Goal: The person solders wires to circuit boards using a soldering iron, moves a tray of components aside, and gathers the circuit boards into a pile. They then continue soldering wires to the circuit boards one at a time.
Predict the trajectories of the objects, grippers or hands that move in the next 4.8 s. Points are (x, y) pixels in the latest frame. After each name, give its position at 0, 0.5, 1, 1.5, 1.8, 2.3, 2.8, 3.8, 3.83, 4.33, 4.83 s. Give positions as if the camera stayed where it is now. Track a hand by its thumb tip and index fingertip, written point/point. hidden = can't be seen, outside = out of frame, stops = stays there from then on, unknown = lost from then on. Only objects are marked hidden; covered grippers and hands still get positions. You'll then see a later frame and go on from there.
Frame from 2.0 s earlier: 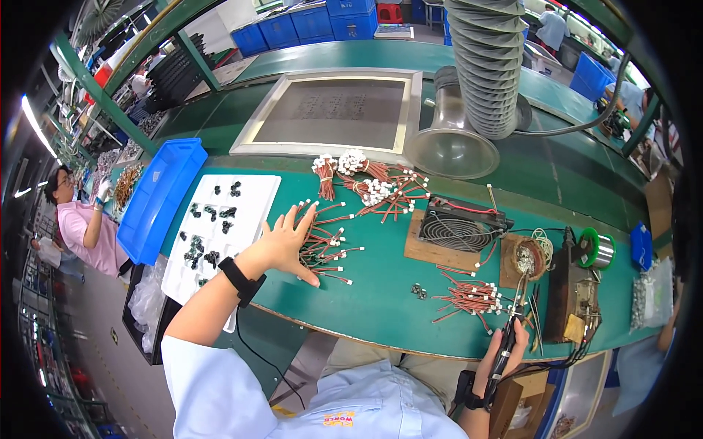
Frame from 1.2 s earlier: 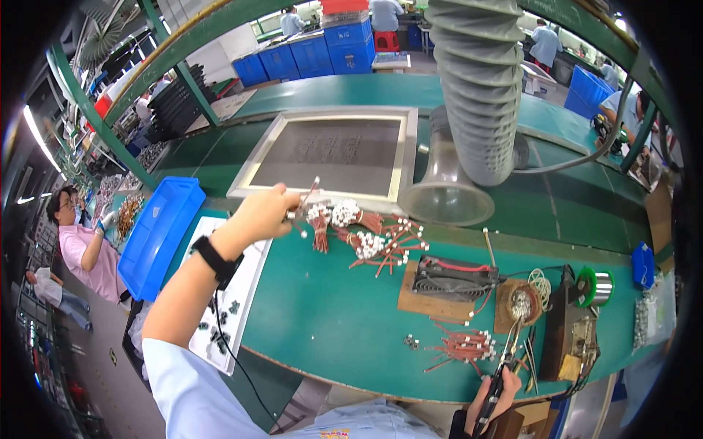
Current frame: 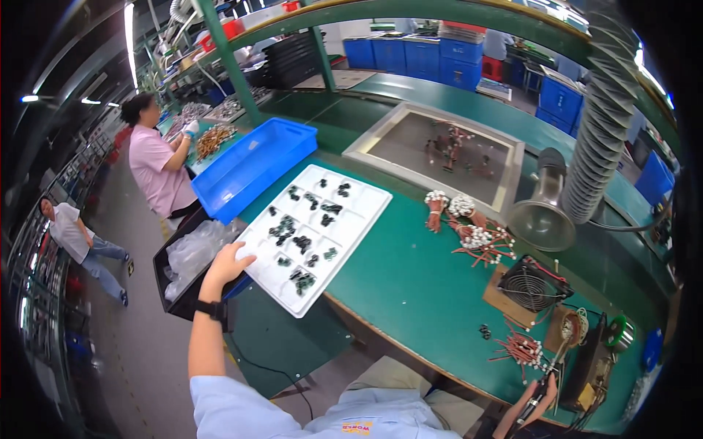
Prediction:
black soldering iron: (538, 393) (535, 403) (513, 406) outside (524, 428) (537, 407) (535, 415) (561, 391) (562, 393) (542, 415) (529, 408)
white compartment tray: (311, 233) (300, 238) (338, 317) (368, 387) (370, 374) (391, 347) (431, 298) (454, 269) (459, 264) (390, 338) (394, 337)
batch of small green and black circuit boards: (304, 234) (297, 237) (324, 303) (367, 363) (371, 346) (389, 321) hidden hidden hidden hidden hidden
left hand: (250, 259)/(236, 244) (273, 283)/(272, 270) (227, 318)/(250, 306) (270, 300)/(300, 309) (279, 278)/(293, 284) (308, 272)/(320, 260) (326, 245)/(328, 247) (348, 221)/(350, 219) (347, 220)/(348, 218) (298, 259)/(300, 243) (289, 307)/(303, 284)
right hand: (534, 382)/(551, 374) (534, 395)/(551, 387) (491, 409)/(508, 405) outside outside (513, 420)/(534, 414) (533, 383)/(557, 384) (563, 362)/(585, 358) (564, 364)/(586, 361) (525, 419)/(560, 397) (500, 408)/(540, 390)

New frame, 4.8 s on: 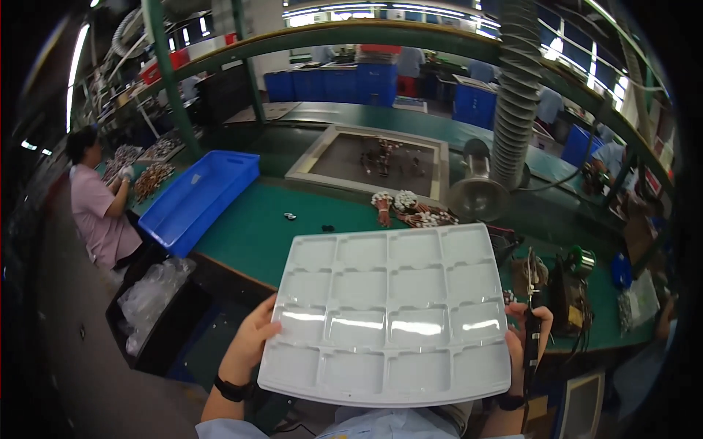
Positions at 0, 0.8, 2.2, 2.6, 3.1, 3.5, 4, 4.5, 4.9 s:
black soldering iron: (532, 324) (545, 324) (551, 330) (548, 341) (529, 332) stops
white compartment tray: (387, 311) (191, 219) (264, 247) (266, 229) stops
small green circuit board: hidden hidden (366, 215) (366, 215) (366, 215) (395, 254) hidden hidden hidden
left hand: (274, 317)/(280, 294) (171, 292)/(162, 286) (225, 298)/(226, 292) (207, 290)/(203, 287) (353, 222)/(351, 209) (382, 256)/(381, 252) (429, 276)/(434, 265) (348, 305)/(341, 259) (387, 314)/(389, 273)
right hand: (507, 335)/(532, 308) (532, 319)/(544, 307) (538, 326)/(549, 316) (539, 335)/(546, 328) (518, 331)/(525, 329) (516, 335)/(523, 334) (517, 332)/(524, 329) (514, 333)/(528, 326) (515, 335)/(530, 326)

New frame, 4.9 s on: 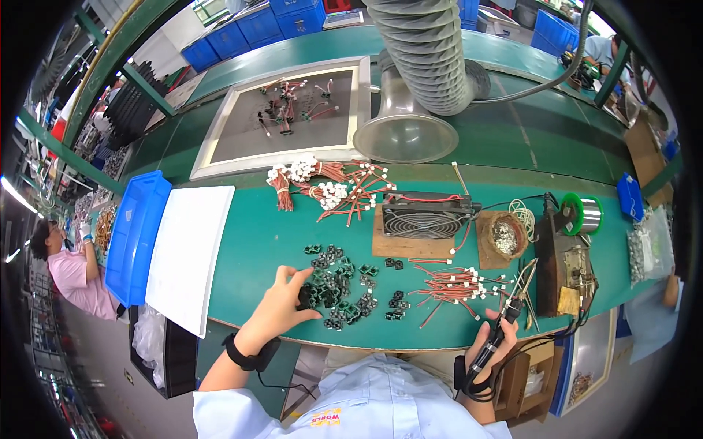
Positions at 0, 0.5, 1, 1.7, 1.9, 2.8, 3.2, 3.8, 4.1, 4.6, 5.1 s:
black soldering iron: (502, 326) (500, 318) (500, 310) (486, 333) (475, 315) (462, 344) (442, 349) (461, 333) (463, 328) (436, 343) (465, 347)
batch of small green and black circuit boards: (335, 291) (357, 291) (370, 284) stops
small green circuit board: hidden (373, 327) (373, 327) (373, 327) (373, 327) (373, 327) (373, 327) (371, 331) (402, 356) (413, 363) (425, 371)
red wire with white connector: hidden hidden hidden (458, 333) (440, 344) (437, 354) (417, 361) (433, 346) (426, 351) (427, 359) (428, 368)
left hand: (316, 319)/(308, 269) (311, 323)/(298, 250) (355, 324)/(340, 266) (403, 357)/(413, 330) (423, 344)/(429, 322) (427, 360)/(427, 350) (410, 363)/(409, 360) (368, 335)/(363, 328) (392, 363)/(392, 350) (397, 371)/(409, 359) (403, 379)/(413, 369)
right hand: (485, 324)/(502, 318) (483, 322)/(499, 314) (474, 317)/(491, 302) (466, 337)/(477, 331) (459, 322)/(469, 314) (442, 362)/(455, 352) (421, 368)/(429, 355) (434, 349)/(456, 339) (432, 355)/(459, 339) (428, 368)/(423, 355) (432, 374)/(445, 361)

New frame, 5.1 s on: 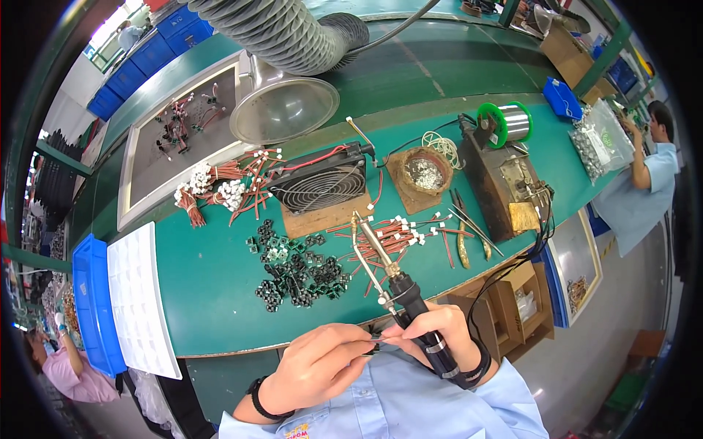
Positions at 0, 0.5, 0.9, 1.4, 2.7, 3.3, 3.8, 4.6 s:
black soldering iron: (412, 304) (390, 298) (407, 286) (382, 285) (365, 296) (369, 296) hidden hidden
small green circuit board: (371, 346) (361, 340) (354, 335) stops
red wire with white connector: (380, 339) (377, 329) (374, 321) (359, 333) (357, 338) hidden hidden hidden
left hand: (361, 358)/(364, 345) (361, 346)/(365, 333) (349, 345)/(347, 327) (343, 340)/(346, 323) (332, 342)/(343, 322) (335, 343)/(345, 324) unknown
right hand: (389, 344)/(392, 328) (382, 334)/(377, 319) (382, 318)/(398, 308) (363, 334)/(380, 309) (355, 342)/(363, 325) (357, 342)/(365, 327) unknown

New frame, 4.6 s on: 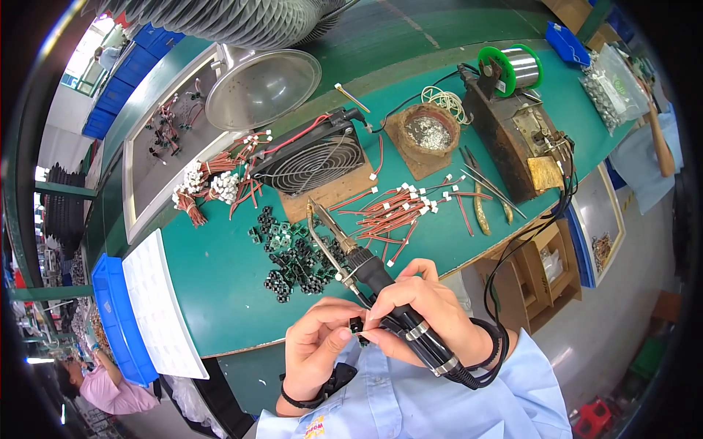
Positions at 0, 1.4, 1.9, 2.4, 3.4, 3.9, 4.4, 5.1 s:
black soldering iron: hidden (379, 283) (377, 287) (376, 286) (379, 288) (376, 293) (372, 298) (398, 280)
red wire with white connector: hidden hidden hidden hidden (367, 339) hidden hidden (383, 324)

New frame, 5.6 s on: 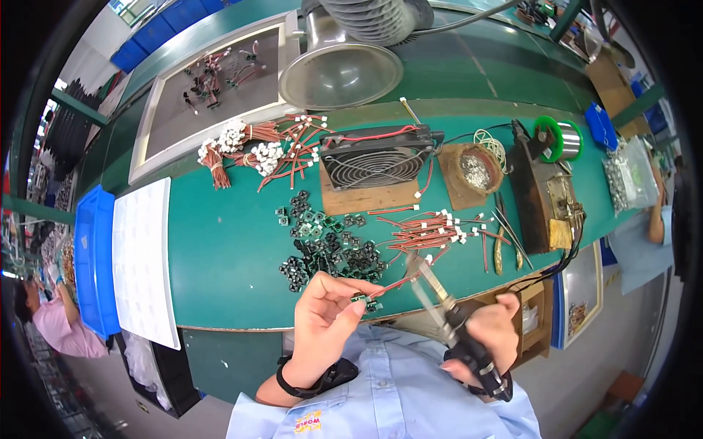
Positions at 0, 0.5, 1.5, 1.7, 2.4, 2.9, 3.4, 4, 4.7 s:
black soldering iron: (459, 333) (435, 350) (435, 349) (435, 349) (503, 257) (504, 273) (479, 281) (462, 259) (469, 264)
small green circuit board: (366, 302) (361, 291) (362, 289) (362, 290) (363, 310) (362, 325) (302, 311) (314, 310) (328, 309)
red wire with white connector: (400, 282) (396, 270) (396, 267) (396, 268) (407, 290) (414, 314) (340, 292) (350, 288) (357, 284)
left hand: (363, 305)/(351, 297) (363, 295)/(353, 286) (366, 296)/(355, 287) (365, 295)/(353, 288) (352, 306)/(344, 300) (352, 320)/(345, 307) (295, 307)/(291, 298) (307, 311)/(298, 303) (326, 310)/(313, 303)
right hand: (439, 364)/(475, 324) (423, 370)/(432, 350) (423, 368)/(431, 350) (422, 373)/(433, 350) (492, 260)/(510, 237) (483, 273)/(506, 251) (451, 286)/(466, 276) (439, 255)/(459, 248) (440, 259)/(464, 250)

